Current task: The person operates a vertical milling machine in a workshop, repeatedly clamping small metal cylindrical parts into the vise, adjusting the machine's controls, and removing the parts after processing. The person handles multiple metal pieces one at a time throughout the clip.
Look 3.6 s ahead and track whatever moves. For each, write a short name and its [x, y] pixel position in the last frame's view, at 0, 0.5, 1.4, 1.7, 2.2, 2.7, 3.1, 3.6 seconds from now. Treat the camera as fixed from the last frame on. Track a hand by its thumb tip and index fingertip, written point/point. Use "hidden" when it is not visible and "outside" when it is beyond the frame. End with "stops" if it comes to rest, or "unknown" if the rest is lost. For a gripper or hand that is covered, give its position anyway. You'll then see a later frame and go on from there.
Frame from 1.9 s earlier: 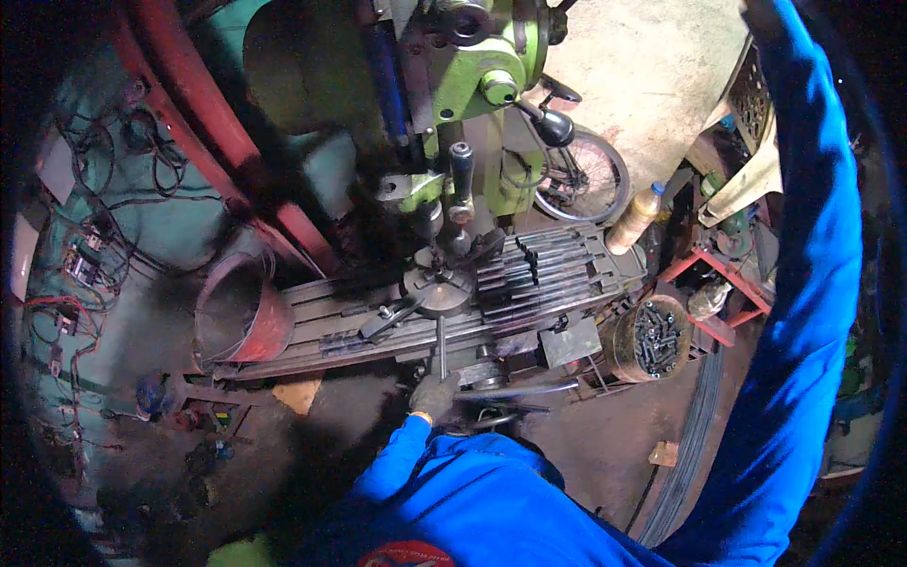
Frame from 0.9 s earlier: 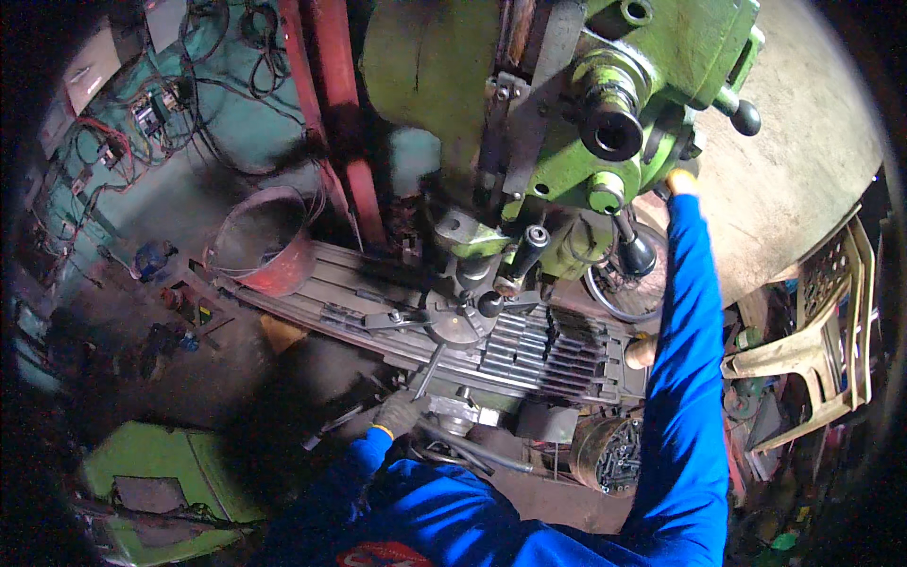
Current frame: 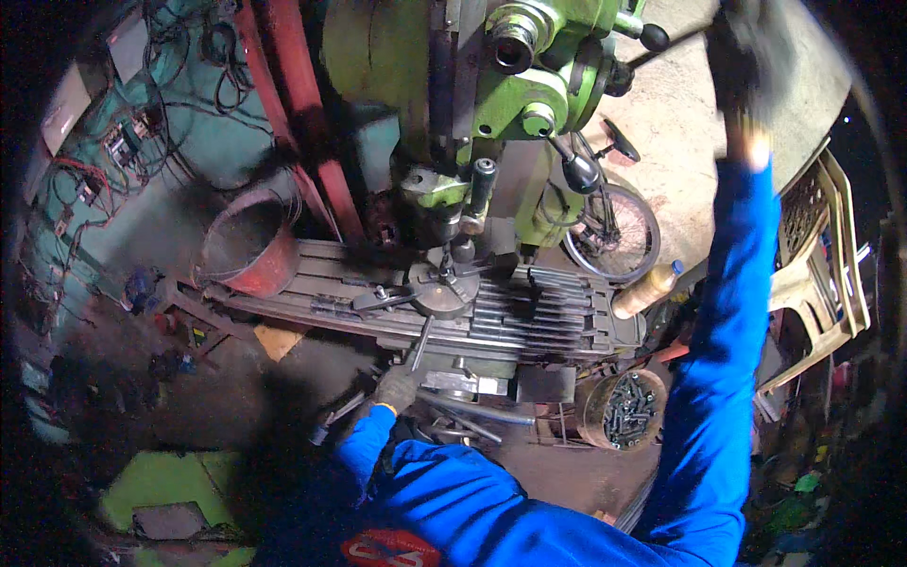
feed lever with black knob: [672, 44] [655, 34] hidden hidden hidden hidden hidden hidden
long steel pipe: [476, 410] [445, 407] [416, 369] [526, 403] [470, 385] stops
left hand: [417, 379]/[420, 373] [424, 375]/[426, 381] [418, 374]/[415, 371] [430, 364]/[415, 366] [420, 371]/[435, 362] [419, 366]/[435, 362] [434, 350]/[439, 359] [435, 365]/[441, 367]
right hand: [728, 7]/outside [604, 260]/[608, 240] [481, 363]/[478, 359] [577, 417]/[558, 414] [485, 390]/[489, 394] [379, 402]/[395, 383] [382, 406]/[405, 389] [465, 401]/[473, 399]

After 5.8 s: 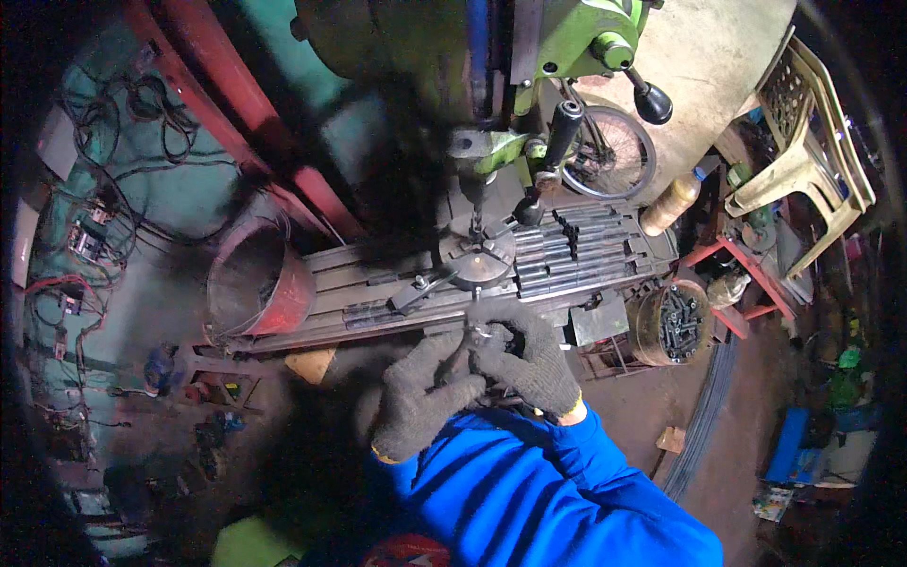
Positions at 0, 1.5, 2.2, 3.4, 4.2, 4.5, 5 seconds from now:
T-handle chuck key: [476, 295] [476, 295] [476, 295] [478, 339] [479, 315] [480, 303] [480, 303]
small metal cylinder: [480, 337] [330, 299] hidden hidden hidden hidden hidden
small metal cylinder: hidden hidden hidden [493, 256] [462, 306] [487, 310] [476, 330]
left hand: [477, 384]/[470, 352] [344, 322]/[346, 306] [288, 282]/[269, 283] [439, 377]/[438, 373] [451, 341]/[450, 319] [470, 353]/[478, 334] [477, 348]/[477, 317]
right hand: [475, 357]/[483, 324] [438, 373]/[437, 359] [558, 281]/[552, 261] [485, 261]/[497, 244] [447, 318]/[484, 312] [479, 333]/[496, 322] [494, 364]/[502, 342]

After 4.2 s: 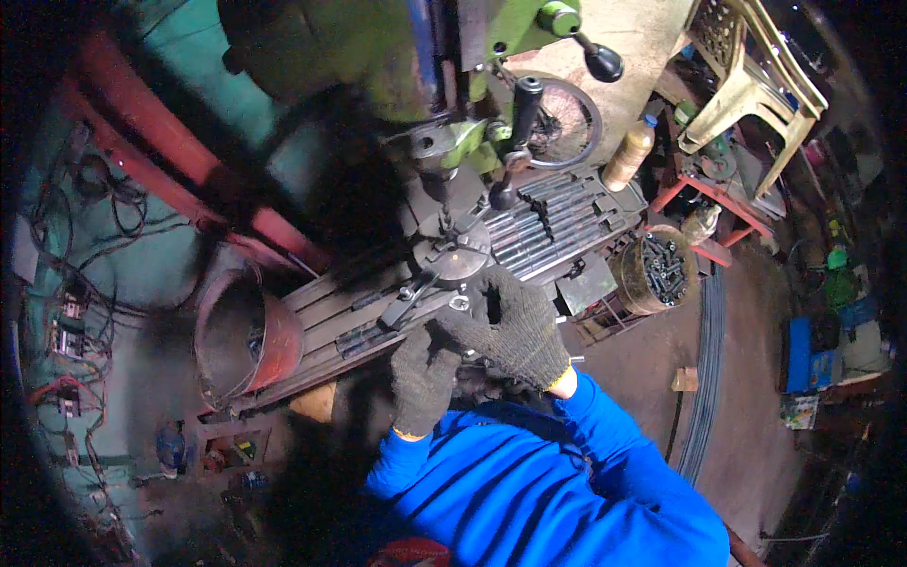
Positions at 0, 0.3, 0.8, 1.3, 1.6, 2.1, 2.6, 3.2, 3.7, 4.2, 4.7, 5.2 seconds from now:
T-handle chuck key: [473, 311] [472, 298] [472, 298] [472, 298] [472, 298] [472, 298] [478, 335] [477, 338] [474, 322] stops
small metal cylinder: [459, 305] [484, 303] [478, 325] [525, 324] [517, 340] [483, 345] [453, 242] stops
left hand: [454, 343]/[447, 321] [477, 349]/[480, 329] [484, 342]/[477, 313] [519, 340]/[515, 320] [519, 356]/[506, 327] [488, 358]/[471, 333] [439, 391]/[430, 383] [443, 380]/[437, 366] [479, 333]/[478, 330] [474, 343]/[480, 325] [477, 349]/[482, 333] [473, 355]/[478, 347]
right hand: [447, 320]/[480, 306] [483, 328]/[495, 312] [505, 353]/[505, 331] [518, 378]/[506, 356] [514, 386]/[509, 355] [484, 382]/[479, 363] [460, 251]/[454, 260] [456, 235]/[443, 242] [480, 386]/[490, 349] [466, 388]/[466, 365] [477, 379]/[487, 353] [474, 389]/[471, 364]

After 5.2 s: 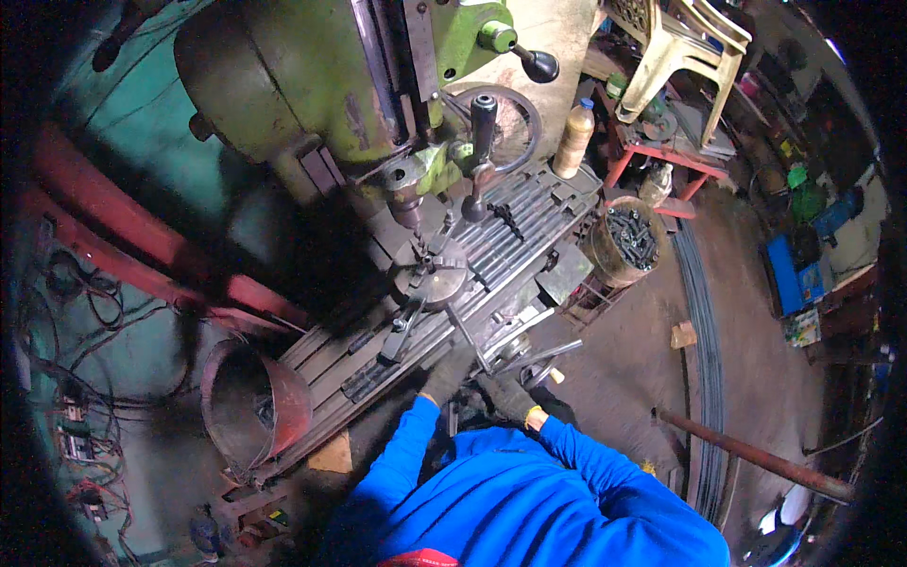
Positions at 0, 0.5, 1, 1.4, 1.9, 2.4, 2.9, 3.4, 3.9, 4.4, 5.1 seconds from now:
feed lever with black knob: hidden hidden outside outside [485, 47] [506, 46] [536, 45] [548, 43] [563, 41] stops
left hand: [475, 367]/[477, 359] [491, 372]/[488, 366] [485, 370]/[481, 365] [487, 374]/[477, 373] [487, 377]/[482, 371] [486, 377]/[482, 372] [488, 373]/[482, 369] [484, 361]/[474, 365] [486, 352]/[483, 352] [491, 351]/[482, 346] [442, 372]/[454, 361]
right hand: [485, 399]/[476, 376] [549, 322]/[551, 321] unknown

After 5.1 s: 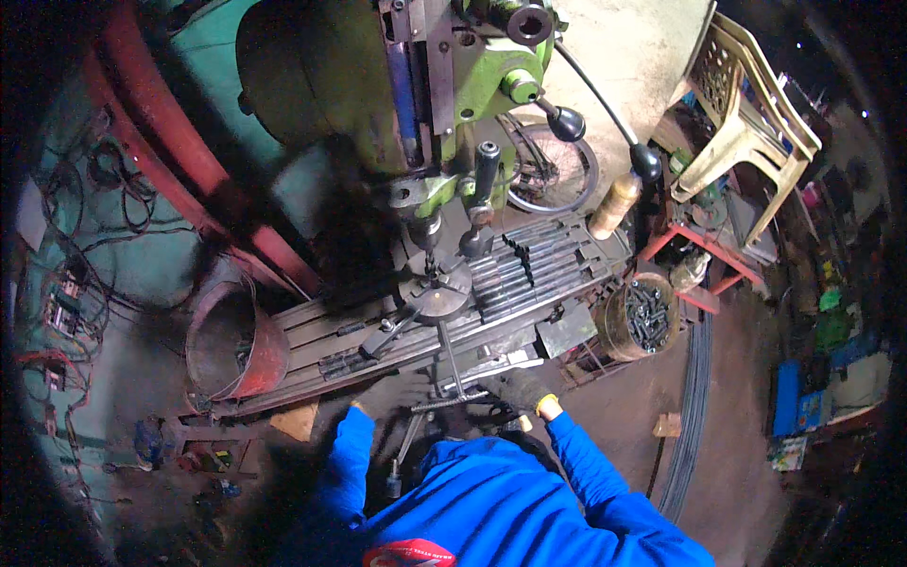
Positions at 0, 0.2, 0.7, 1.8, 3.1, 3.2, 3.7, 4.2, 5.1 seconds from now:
T-handle chuck key: [452, 360] [449, 360] [456, 359] [458, 382] [462, 387] [459, 388] [450, 345] [451, 360] [449, 360]
left hand: [417, 382]/[432, 376] [450, 383]/[456, 372] [446, 353]/[467, 360] [460, 358]/[459, 357] [456, 381]/[455, 373] [456, 380]/[453, 372] [461, 361]/[465, 361] [458, 378]/[463, 372] [456, 371]/[462, 365]
right hand: [485, 382]/[500, 389] [478, 387]/[492, 379] [450, 413]/[465, 395] [441, 309]/[444, 288] [447, 290]/[434, 284] [432, 298]/[426, 285] [443, 374]/[441, 365] [430, 425]/[429, 403] [442, 430]/[438, 418]

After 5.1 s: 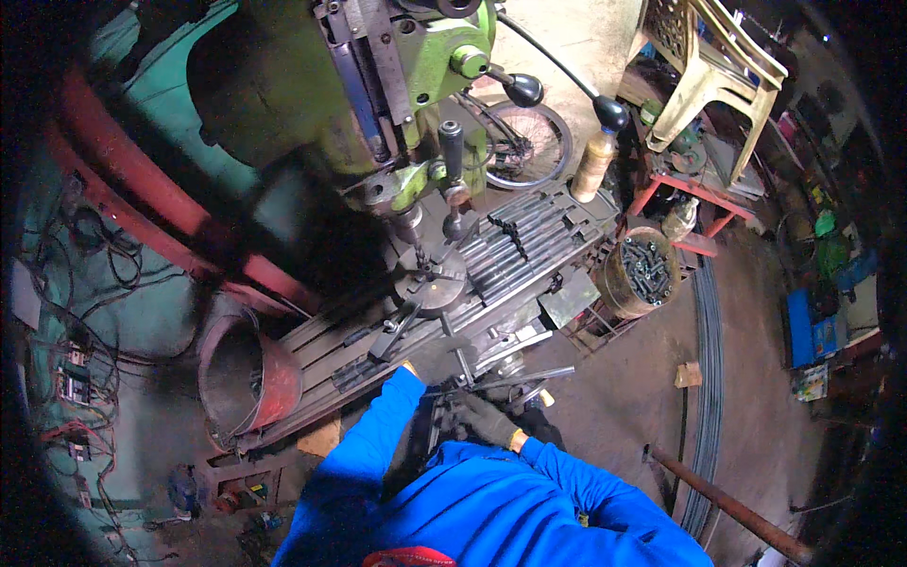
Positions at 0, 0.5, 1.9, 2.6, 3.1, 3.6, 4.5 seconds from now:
feed lever with black knob: [558, 61] [558, 61] [510, 65] [516, 71] [521, 76] [519, 45] outside
left hand: [465, 360]/[470, 352] [452, 392]/[456, 386] [476, 386]/[476, 380] [480, 384]/[478, 380] [480, 387]/[477, 382] [483, 377]/[481, 379] [470, 378]/[475, 380]
right hand: [463, 421]/[457, 410] [470, 406]/[469, 389] [495, 112]/[505, 102] [490, 103]/[501, 105] [522, 126]/[533, 141] [500, 112]/[508, 105] outside

